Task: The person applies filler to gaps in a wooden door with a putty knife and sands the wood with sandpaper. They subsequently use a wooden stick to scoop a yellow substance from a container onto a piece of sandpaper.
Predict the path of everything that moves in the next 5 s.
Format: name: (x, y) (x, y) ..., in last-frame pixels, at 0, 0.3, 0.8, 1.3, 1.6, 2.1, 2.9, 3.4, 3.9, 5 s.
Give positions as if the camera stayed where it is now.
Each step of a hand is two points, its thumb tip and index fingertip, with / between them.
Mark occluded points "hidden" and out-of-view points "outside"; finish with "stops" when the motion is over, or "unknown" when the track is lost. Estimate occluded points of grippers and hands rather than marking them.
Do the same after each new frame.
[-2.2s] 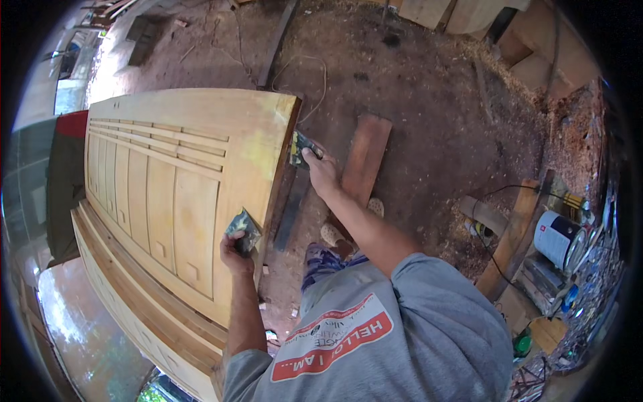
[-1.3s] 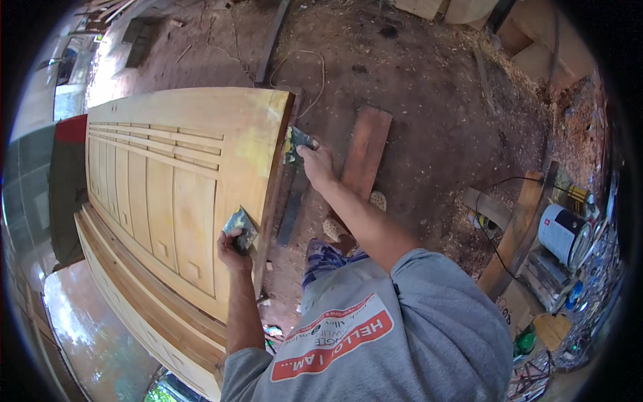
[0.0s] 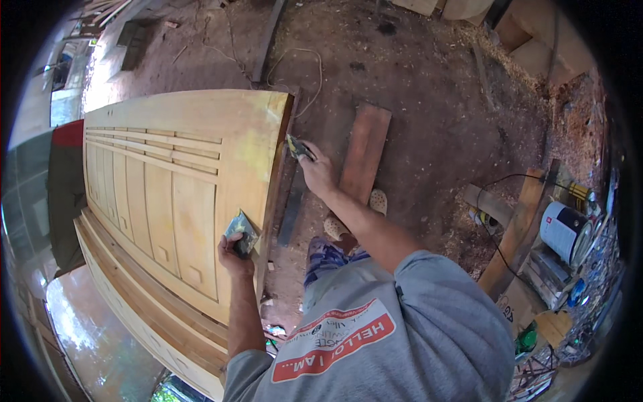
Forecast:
flat metal putty scraper: (241, 232) (242, 232) (240, 231) (244, 231) (240, 232) (240, 230) (284, 211) (259, 249) (260, 248) (261, 241)
dark putty scraper with yellow filler: (298, 149) (293, 151) (295, 151) (289, 151) (284, 178) (289, 165) (334, 188) (301, 155) (297, 147) (284, 153)
left hand: (221, 239)/(237, 235) (221, 238)/(238, 236) (219, 237)/(237, 234) (222, 237)/(240, 234) (219, 237)/(236, 233) (219, 236)/(237, 232) (281, 227)/(264, 207) (263, 260)/(230, 245) (262, 260)/(233, 244) (261, 253)/(231, 239)
right hand: (302, 154)/(303, 140) (294, 157)/(292, 145) (300, 160)/(297, 148) (286, 159)/(284, 147) (289, 179)/(286, 168) (288, 169)/(285, 158) (343, 191)/(333, 172) (305, 151)/(303, 144) (299, 140)/(298, 135) (287, 150)/(289, 150)

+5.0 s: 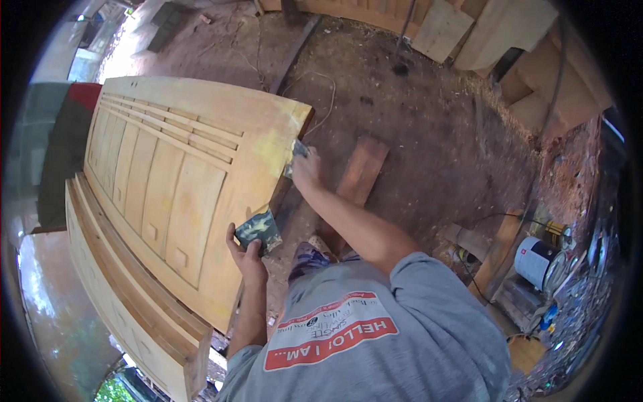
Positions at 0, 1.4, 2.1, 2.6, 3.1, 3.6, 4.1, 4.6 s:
flat metal putty scraper: (258, 231) (275, 205) (278, 193) (305, 221) (302, 242) (293, 219) (350, 177) (332, 126)
dark putty scraper with yellow filler: (295, 158) (344, 172) (348, 158) (348, 172) (344, 235) (391, 207) (405, 198) (409, 121)
left hand: (256, 242)/(230, 224) (272, 222)/(243, 197) (276, 205)/(277, 177) (288, 225)/(292, 203) (286, 245)/(294, 222) (286, 227)/(291, 208) (343, 196)/(347, 181) (327, 128)/(325, 120)
right hand: (299, 155)/(300, 155) (350, 171)/(345, 156) (367, 174)/(358, 150) (371, 185)/(357, 157) (356, 238)/(322, 233) (401, 214)/(391, 200) (415, 206)/(414, 189) (420, 116)/(416, 105)

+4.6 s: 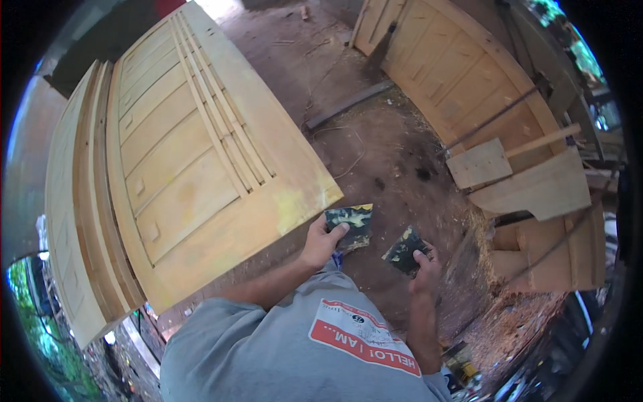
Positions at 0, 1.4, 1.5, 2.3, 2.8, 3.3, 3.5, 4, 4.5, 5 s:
flat metal putty scraper: (350, 225) (362, 124) (363, 123) (342, 85) (322, 64) (298, 47) (277, 38) (258, 34) (249, 28) (234, 33)
dark putty scraper with yellow filler: (406, 251) (436, 90) (433, 87) (378, 27) (364, 10) outside outside outside outside outside
left hand: (346, 225)/(348, 216) (391, 77)/(383, 75) (392, 74)/(383, 72) (354, 27)/(348, 28) (337, 8)/(332, 10) outside/(294, 2) outside outside outside (211, 5)/(212, 6)
right hand: (416, 253)/(419, 241) (444, 87)/(437, 83) (442, 84)/(434, 80) (384, 23)/(377, 23) (368, 7)/(363, 7) outside outside outside outside outside

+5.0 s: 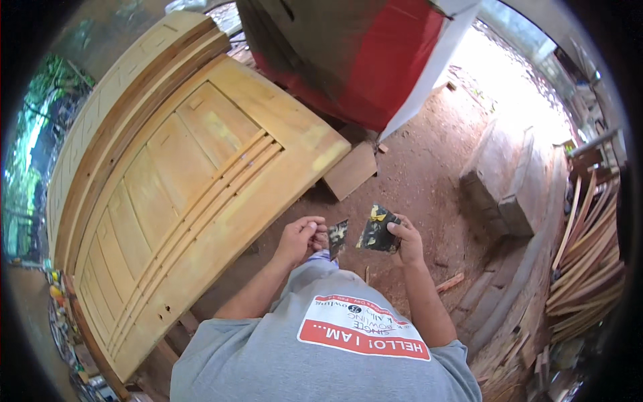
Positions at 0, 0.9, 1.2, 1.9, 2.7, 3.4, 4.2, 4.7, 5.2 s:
flat metal putty scraper: (337, 237) (338, 209) (338, 209) (334, 219) (371, 188) (284, 180) (306, 162) (295, 160) (290, 157)
dark putty scraper with yellow filler: (379, 229) (387, 203) (380, 212) (385, 214) (415, 163) (320, 132) (312, 134) (315, 142) (317, 124)
left hand: (315, 226)/(323, 221) (332, 231)/(331, 231) (328, 228)/(323, 228) (335, 225)/(321, 226) (372, 197)/(369, 201) (278, 180)/(277, 178) (301, 164)/(300, 159) (289, 163)/(288, 157) (283, 159)/(284, 153)
right hand: (390, 227)/(388, 217) (395, 199)/(393, 196) (388, 209)/(386, 209) (391, 211)/(392, 212) (423, 158)/(419, 155) (326, 128)/(322, 122) (324, 136)/(312, 129) (327, 145)/(310, 138) (325, 119)/(313, 117)

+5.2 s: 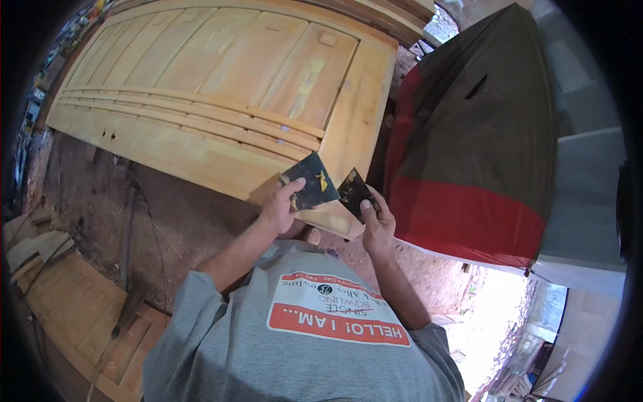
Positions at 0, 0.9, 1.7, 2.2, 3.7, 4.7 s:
dark putty scraper with yellow filler: (356, 195) (347, 210) (335, 198) (332, 189) (332, 187) (362, 192)
left hand: (302, 180)/(310, 175) (308, 181)/(315, 173) (311, 189)/(316, 188) (311, 189)/(318, 187) (309, 183)/(315, 180) (305, 183)/(309, 180)
right hand: (365, 202)/(363, 187) (353, 216)/(350, 202) (354, 218)/(342, 200) (356, 208)/(343, 192) (360, 200)/(343, 189) (374, 197)/(368, 186)

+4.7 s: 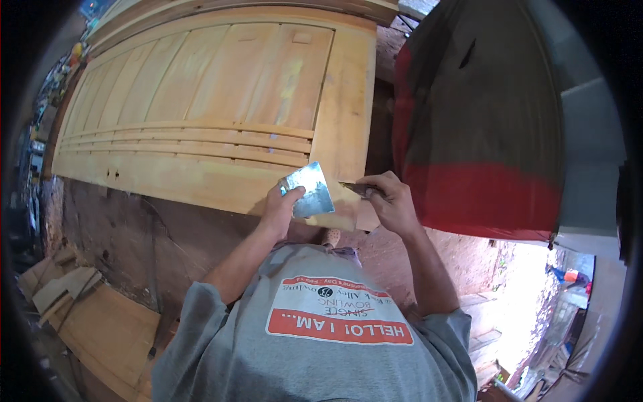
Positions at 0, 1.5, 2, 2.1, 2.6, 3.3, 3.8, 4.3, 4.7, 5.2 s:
flat metal putty scraper: (308, 191) (289, 200) stops
dark putty scraper with yellow filler: (358, 188) (351, 220) (351, 218) (350, 217) (347, 218) (355, 195) (347, 196) (358, 194) (354, 194) (361, 192)
left hand: (300, 188)/(305, 183) (342, 132)/(340, 115) (343, 131)/(341, 115) stops
right hand: (371, 191)/(362, 181) (362, 221)/(355, 210) (359, 226)/(349, 214) (354, 228)/(348, 212) (353, 238)/(350, 216) (354, 211)/(359, 189) (345, 213)/(352, 193) (358, 207)/(359, 187) (354, 205)/(354, 189) (364, 208)/(363, 190)

